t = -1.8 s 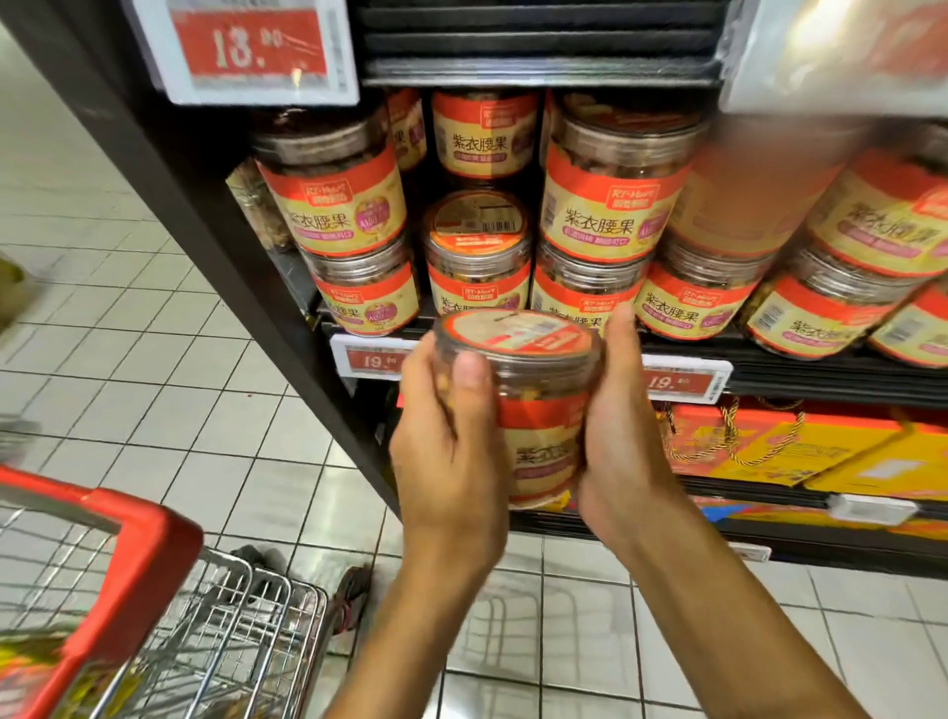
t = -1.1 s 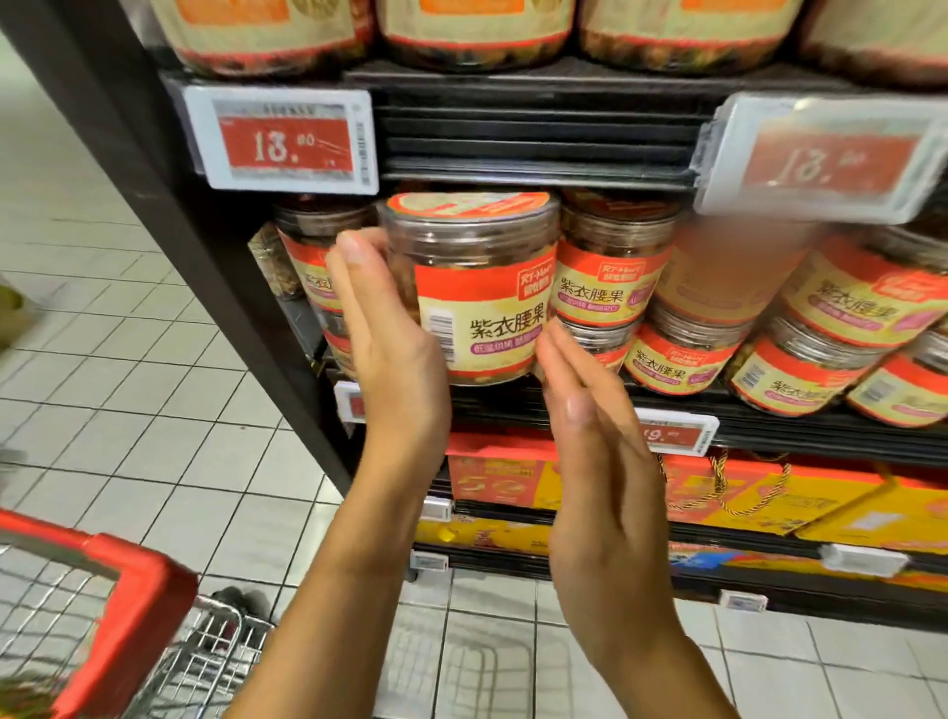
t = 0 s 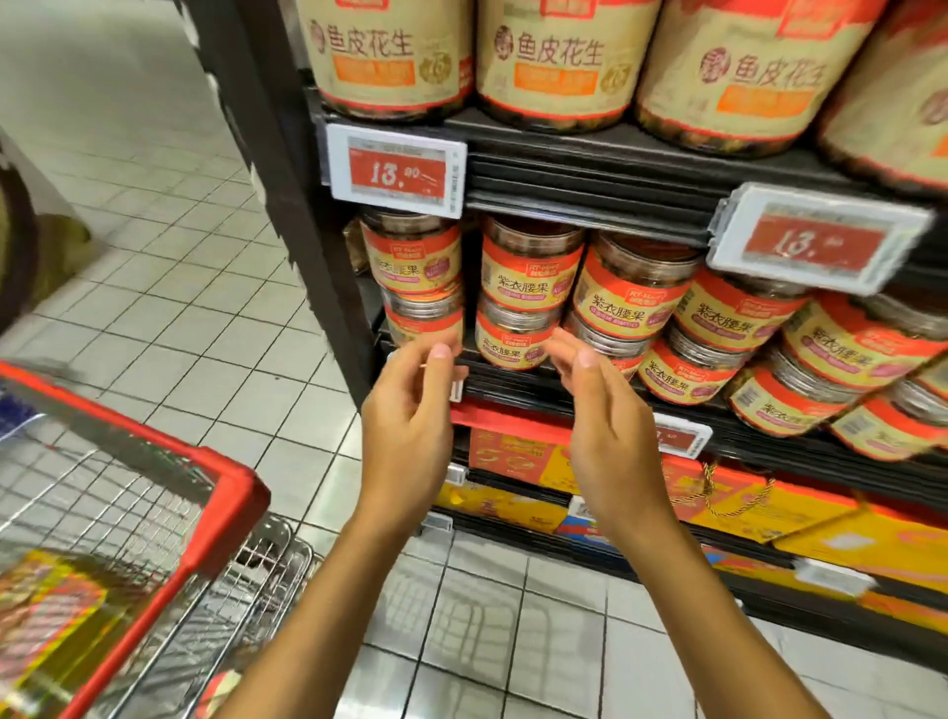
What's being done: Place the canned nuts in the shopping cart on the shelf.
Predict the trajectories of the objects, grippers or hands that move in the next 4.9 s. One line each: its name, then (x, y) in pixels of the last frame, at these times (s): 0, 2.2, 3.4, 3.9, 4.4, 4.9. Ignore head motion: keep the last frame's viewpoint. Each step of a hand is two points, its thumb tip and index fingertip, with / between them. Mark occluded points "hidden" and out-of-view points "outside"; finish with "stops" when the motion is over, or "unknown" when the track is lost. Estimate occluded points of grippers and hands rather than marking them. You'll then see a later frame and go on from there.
cashew jar with red and yellow label: hidden (238, 700) (238, 700) (234, 707) (231, 712) outside
left hand: (432, 349)/(461, 341) outside outside unknown
right hand: (577, 361)/(532, 342) outside outside unknown

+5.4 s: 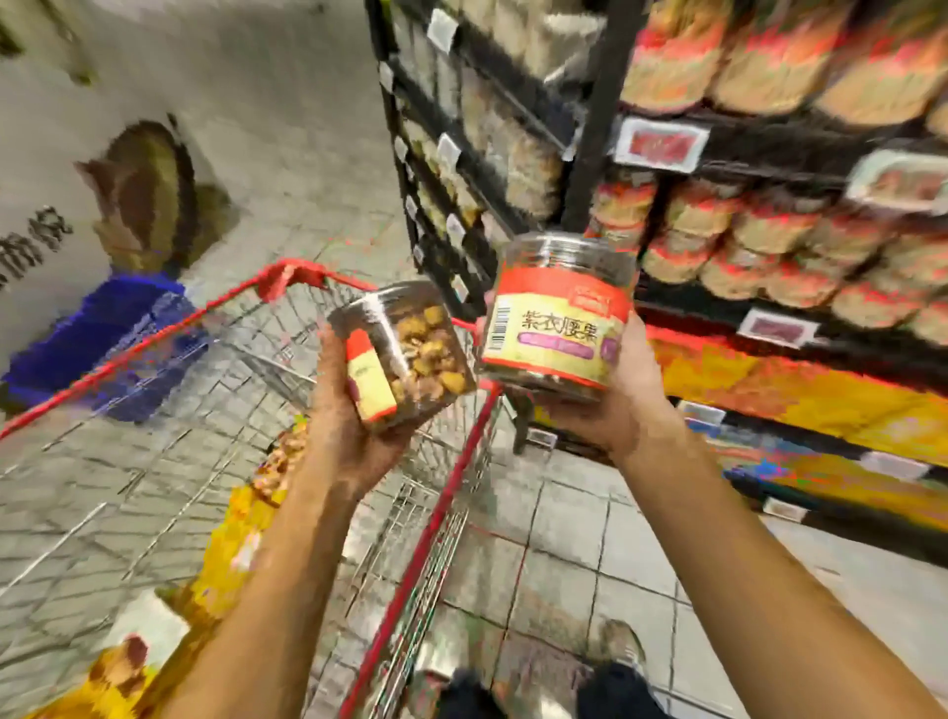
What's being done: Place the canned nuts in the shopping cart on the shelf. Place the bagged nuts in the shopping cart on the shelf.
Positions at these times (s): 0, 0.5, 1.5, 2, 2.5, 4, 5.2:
cashew jar with red and yellow label: (557, 316) outside outside (947, 364) (926, 347) (887, 241) hidden
cashew jar with red and yellow label: (401, 356) (780, 329) (825, 284) (835, 285) (818, 269) (813, 284) (813, 284)
left hand: (359, 318)/(452, 317) (814, 285)/(794, 295) (871, 294)/(785, 265) (833, 311)/(779, 279) (820, 339)/(826, 300) (829, 253)/(826, 237) unknown
right hand: (618, 286)/(538, 293) outside unknown

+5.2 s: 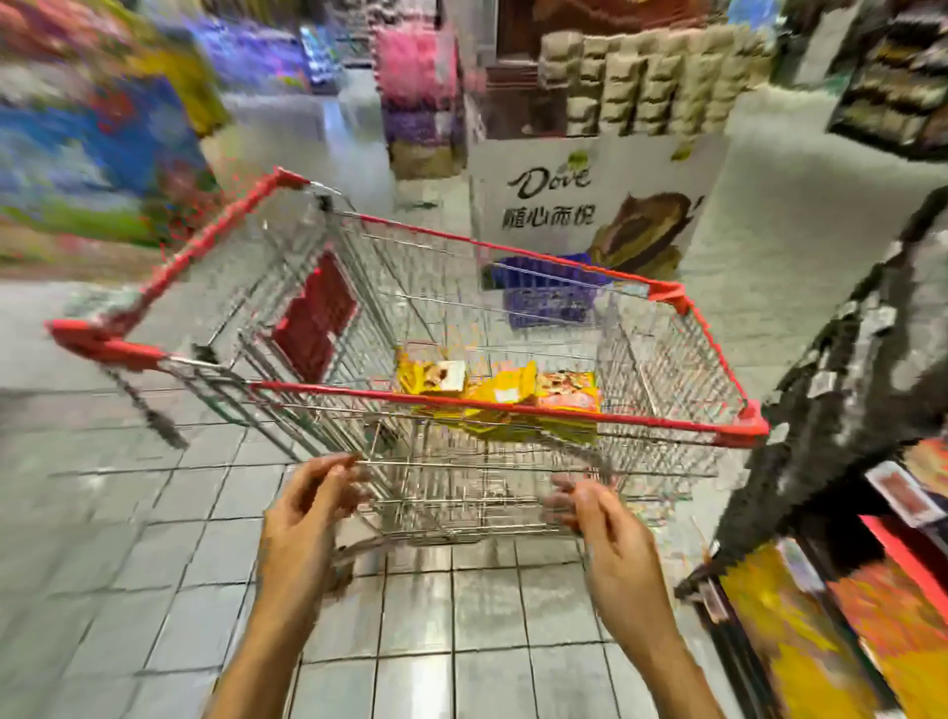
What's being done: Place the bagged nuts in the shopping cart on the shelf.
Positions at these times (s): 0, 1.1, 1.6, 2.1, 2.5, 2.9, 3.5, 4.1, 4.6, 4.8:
metal shopping cart with red trim: (474, 371) (298, 295) (284, 289) (212, 318) (142, 371) (110, 457) outside outside hidden hidden
left hand: (324, 468)/(343, 460) (204, 236)/(227, 228) (221, 264)/(243, 256) (130, 289)/(146, 274) (43, 324)/(62, 306) outside/(20, 364) outside unknown
right hand: (558, 487)/(524, 485) (150, 280)/(150, 281) (164, 286)/(186, 291) (63, 318)/(78, 324) outside outside outside unknown

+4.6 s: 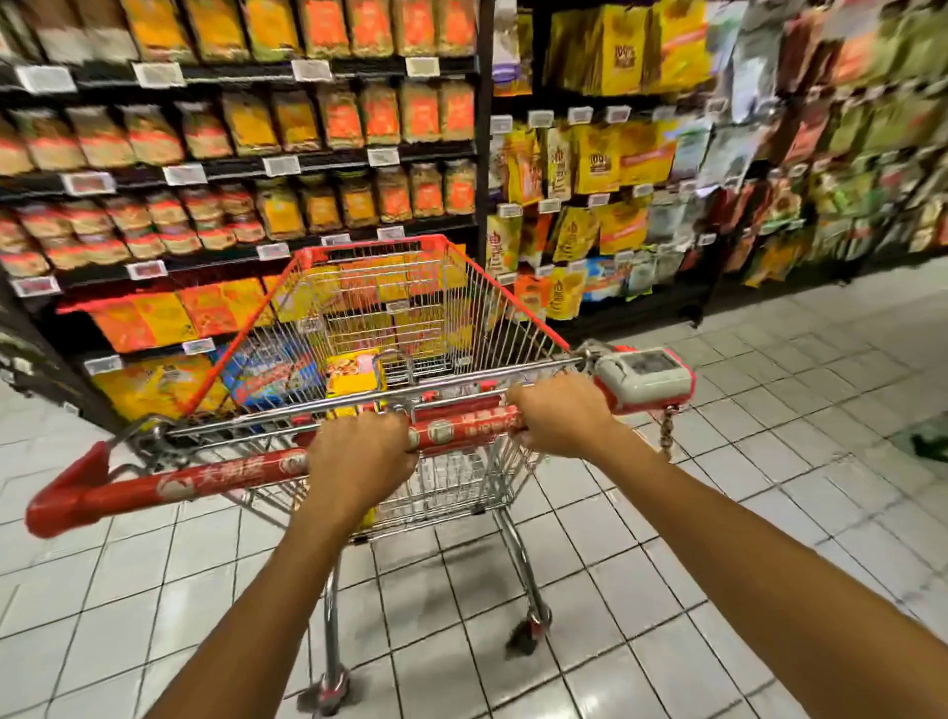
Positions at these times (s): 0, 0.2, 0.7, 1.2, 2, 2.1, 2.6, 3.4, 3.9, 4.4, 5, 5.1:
metal shopping cart with red trim: (393, 378) (411, 375) (437, 362) (438, 370) (425, 412) stops
yellow macadamia nut bag: (409, 409) (409, 409) (409, 409) (409, 409) (409, 409) (409, 409) (409, 409) (409, 409) (405, 401) (420, 396) (403, 371) (400, 347)
yellow macadamia nut bag: hidden hidden hidden hidden hidden hidden (413, 479) (413, 479) (413, 479) (415, 482) (424, 480) (422, 453)
left hand: (418, 447)/(391, 433) (478, 421)/(454, 410) (558, 400)/(524, 391) (604, 403)/(558, 386) (766, 304)/(771, 303) (737, 306)/(741, 306) (580, 239)/(582, 232) (426, 379)/(413, 391) (411, 390)/(419, 395) (428, 450)/(428, 443) (430, 445)/(432, 460) (431, 419)/(430, 434)
right hand: (515, 426)/(520, 407) (564, 400)/(569, 386) (629, 376)/(623, 355) (653, 369)/(645, 348) (792, 285)/(793, 292) (760, 284)/(765, 288) (585, 199)/(587, 204) (395, 375)/(400, 380) (389, 366)/(392, 374) (405, 385)/(405, 397) (391, 357)/(395, 368) (391, 331)/(391, 348)

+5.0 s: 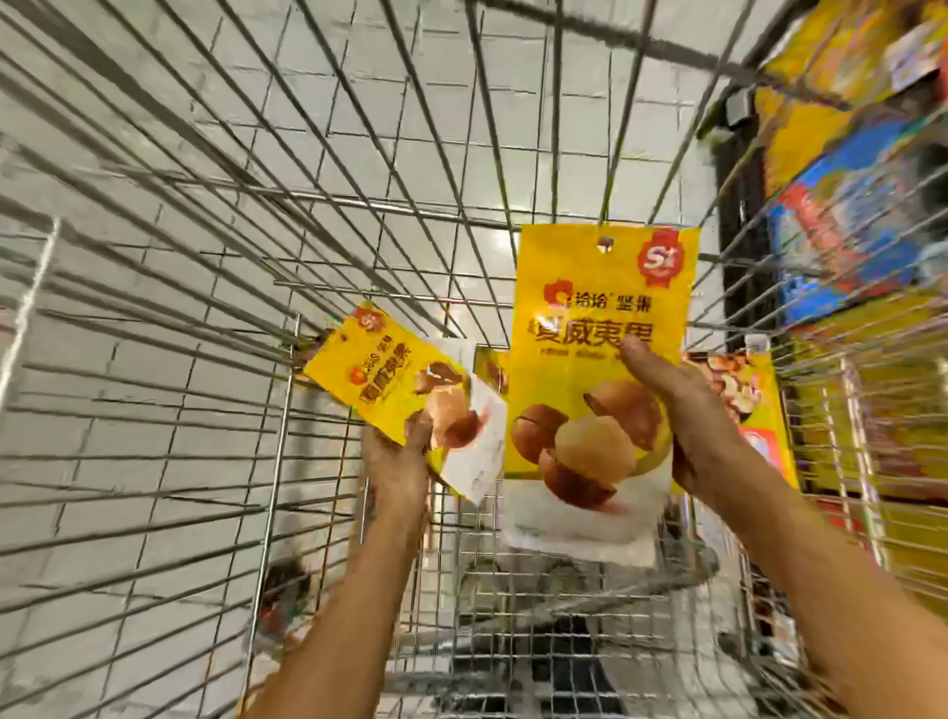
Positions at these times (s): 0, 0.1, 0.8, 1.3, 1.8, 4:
yellow macadamia nut bag: (595, 393) (667, 393) hidden hidden hidden hidden
right hand: (630, 352)/(596, 362) (718, 348)/(657, 353) unknown

